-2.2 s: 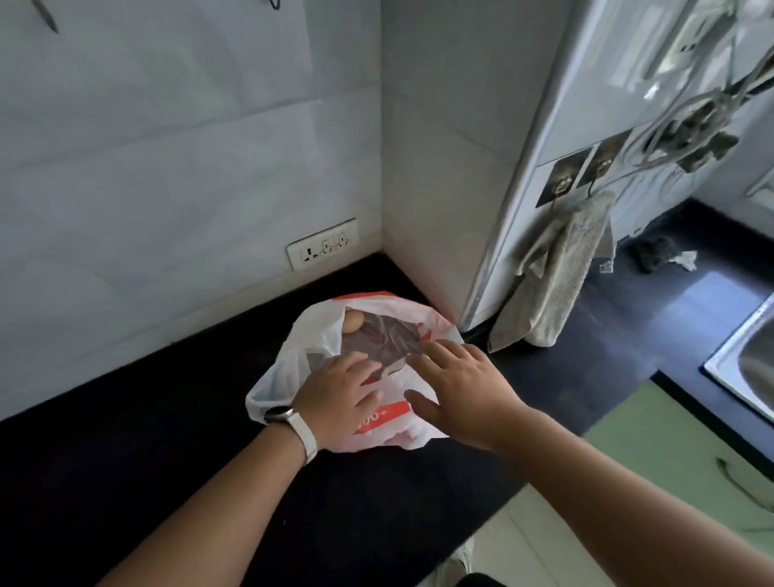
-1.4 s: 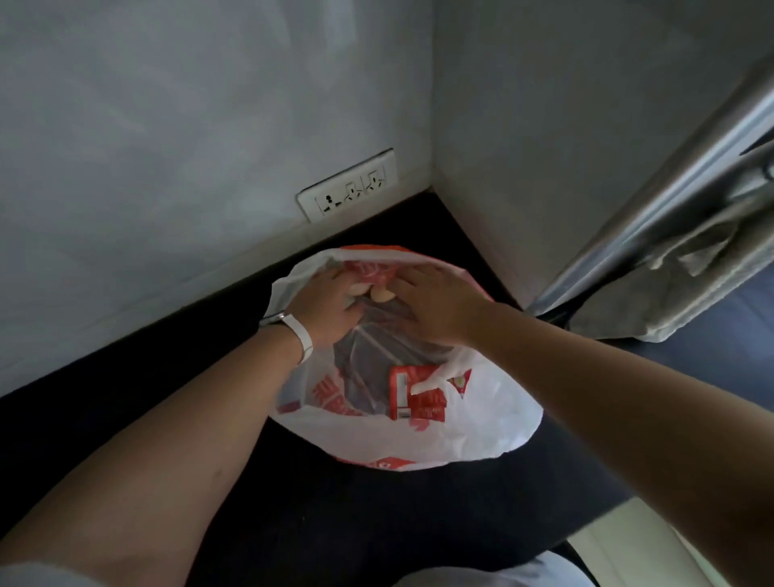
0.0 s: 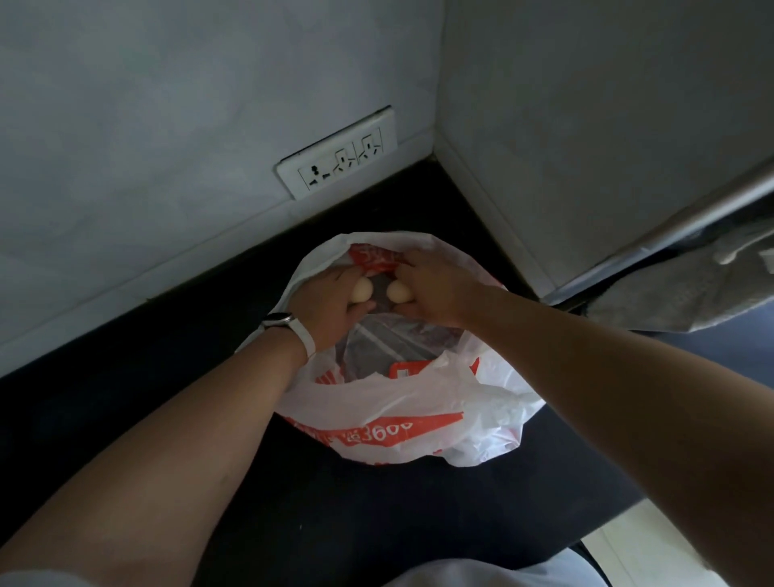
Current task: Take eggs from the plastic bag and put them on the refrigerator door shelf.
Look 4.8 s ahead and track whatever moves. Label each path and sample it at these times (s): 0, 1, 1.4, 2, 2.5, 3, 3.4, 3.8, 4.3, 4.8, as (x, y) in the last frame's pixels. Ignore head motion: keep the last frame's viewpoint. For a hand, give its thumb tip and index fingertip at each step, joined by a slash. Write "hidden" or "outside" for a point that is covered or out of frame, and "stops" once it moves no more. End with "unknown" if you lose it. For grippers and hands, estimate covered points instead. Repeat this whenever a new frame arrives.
light brown egg: (360, 289) (358, 450) (400, 533) outside outside hidden hidden hidden hidden hidden
light brown egg: (399, 290) (469, 468) (539, 540) outside outside hidden hidden hidden hidden hidden
left hand: (372, 305)/(363, 278) (391, 458)/(373, 453) (447, 532)/(422, 519) outside outside unknown
right hand: (391, 305)/(396, 281) (440, 464)/(458, 436) (487, 526)/(509, 508) outside outside unknown

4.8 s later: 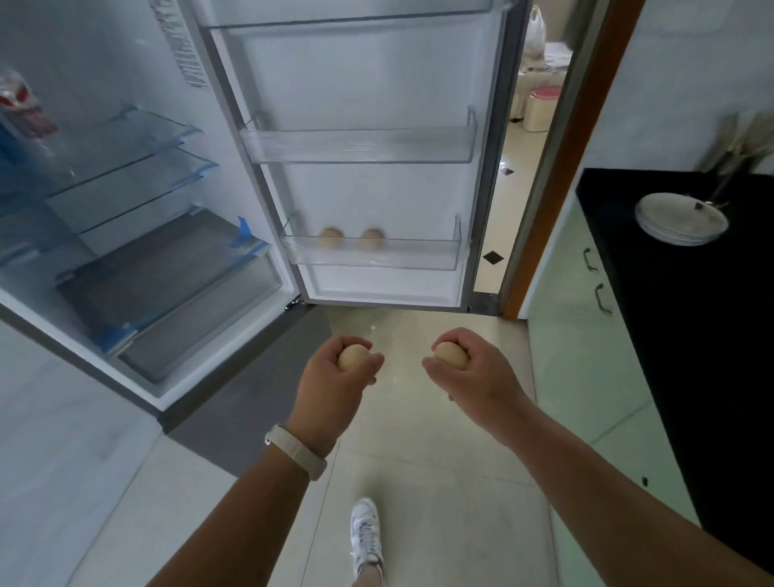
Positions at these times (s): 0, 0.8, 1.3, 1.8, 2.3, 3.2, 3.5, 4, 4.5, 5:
light brown egg: (353, 357) (318, 243) (352, 221) (382, 209) (391, 235) (392, 242) (383, 236) stops
light brown egg: (451, 355) (388, 246) (409, 227) (422, 220) (411, 241) (416, 247) (415, 239) stops
left hand: (377, 355)/(371, 349) (336, 241)/(331, 236) (360, 218)/(364, 217) (385, 214)/(377, 217) (393, 243)/(394, 236) (393, 244)/(393, 236) (386, 228)/(387, 223) (385, 224)/(389, 220) (370, 236)/(382, 226) (403, 278)/(425, 275)
right hand: (426, 361)/(434, 356) (362, 240)/(368, 238) (388, 219)/(394, 217) (414, 218)/(413, 216) (403, 240)/(410, 233) (408, 244)/(416, 238) (412, 227)/(421, 228) (414, 225)/(421, 220) (402, 240)/(420, 236) (429, 301)/(461, 306)

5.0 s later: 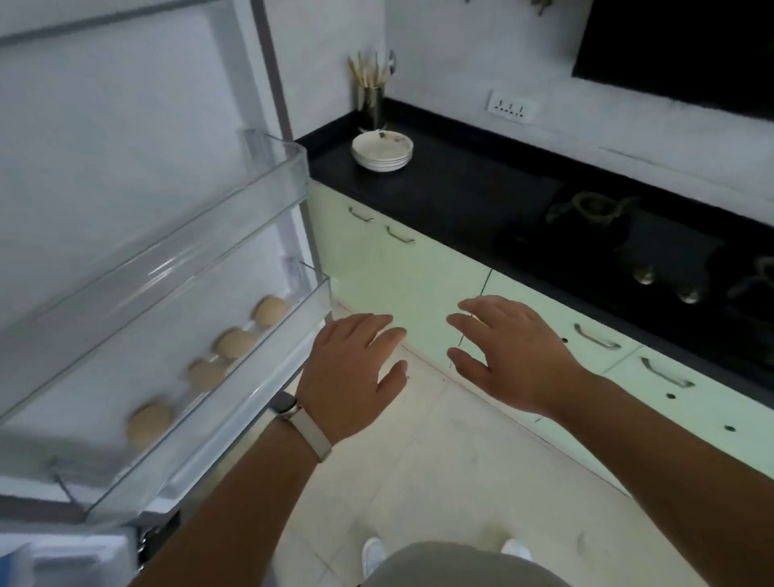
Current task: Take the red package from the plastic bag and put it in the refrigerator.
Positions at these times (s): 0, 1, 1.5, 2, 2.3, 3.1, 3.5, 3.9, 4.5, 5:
left hand: (397, 361)/(396, 336) outside outside outside outside outside outside outside outside outside
right hand: (456, 352)/(458, 328) outside outside outside outside outside outside outside outside outside

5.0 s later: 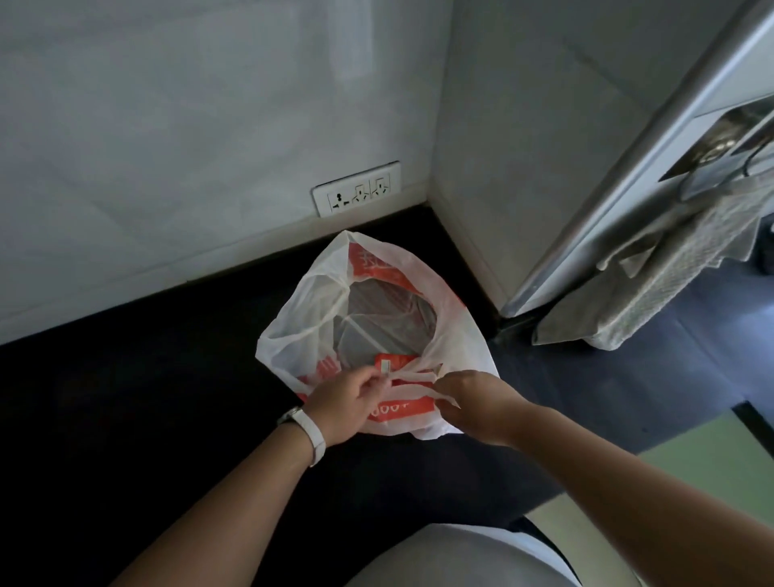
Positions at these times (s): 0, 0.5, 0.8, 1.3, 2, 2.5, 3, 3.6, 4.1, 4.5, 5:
red food package: (394, 364) (397, 366) (400, 361) (375, 324) (405, 318) (446, 350) (482, 453) outside hidden hidden hidden
left hand: (390, 380)/(388, 382) (393, 372)/(387, 366) (384, 358)/(383, 371) (344, 318)/(341, 319) (393, 364)/(387, 354) (426, 345)/(407, 330) (461, 452)/(433, 436) outside unknown
right hand: (438, 397)/(429, 392) (439, 400)/(433, 383) (438, 399)/(436, 384) (419, 390)/(426, 368) (426, 331)/(425, 313) (463, 345)/(454, 317) (478, 436)/(464, 398) outside unknown

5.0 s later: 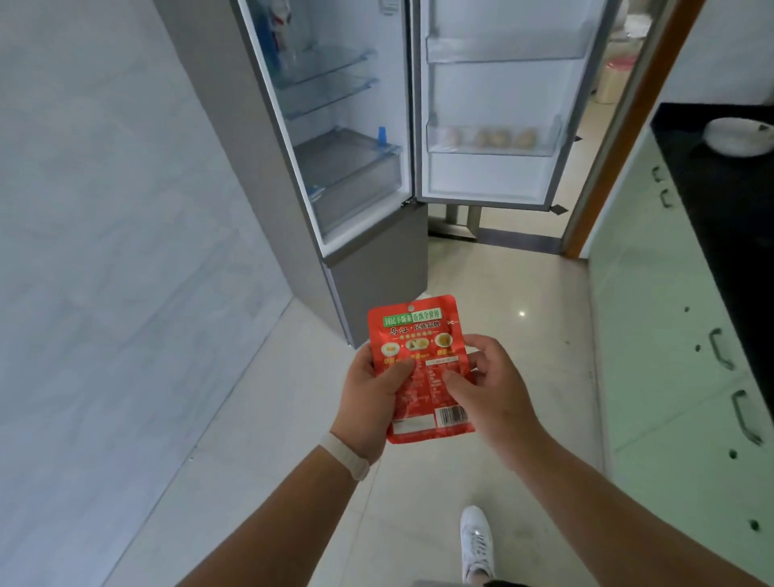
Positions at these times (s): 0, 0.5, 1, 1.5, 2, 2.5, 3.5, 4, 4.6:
red food package: (421, 368) (473, 251) (449, 210) (397, 162) (377, 150) (368, 136) (332, 154) (323, 156) (321, 158)
left hand: (409, 356)/(405, 343) (465, 238)/(457, 234) (441, 199)/(436, 197) (389, 154)/(385, 153) (368, 141)/(367, 142) (362, 128)/(355, 131) (328, 148)/(322, 146) (326, 153)/(323, 148) (321, 157)/(322, 159)
right hand: (439, 365)/(455, 341) (494, 237)/(504, 222) (464, 199)/(472, 184) (404, 150)/(410, 134) (385, 139)/(387, 127) (374, 120)/(375, 118) (336, 143)/(338, 141) (330, 151)/(330, 148) (327, 150)/(330, 156)

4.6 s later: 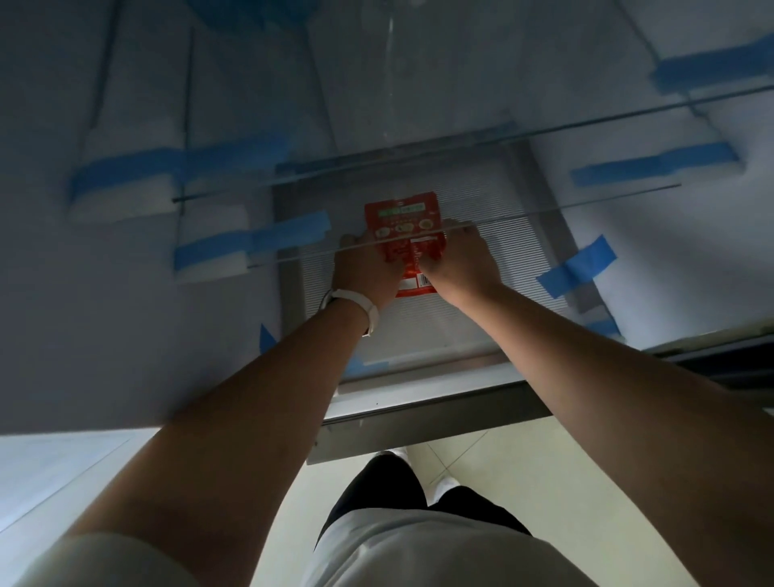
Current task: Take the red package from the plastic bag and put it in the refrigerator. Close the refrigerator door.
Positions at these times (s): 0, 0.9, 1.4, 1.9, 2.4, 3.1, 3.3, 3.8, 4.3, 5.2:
left hand: (398, 252)/(398, 258) (450, 420)/(421, 352) outside/(488, 515) outside unknown
right hand: (419, 248)/(428, 247) (528, 409)/(525, 348) outside/(632, 499) outside unknown

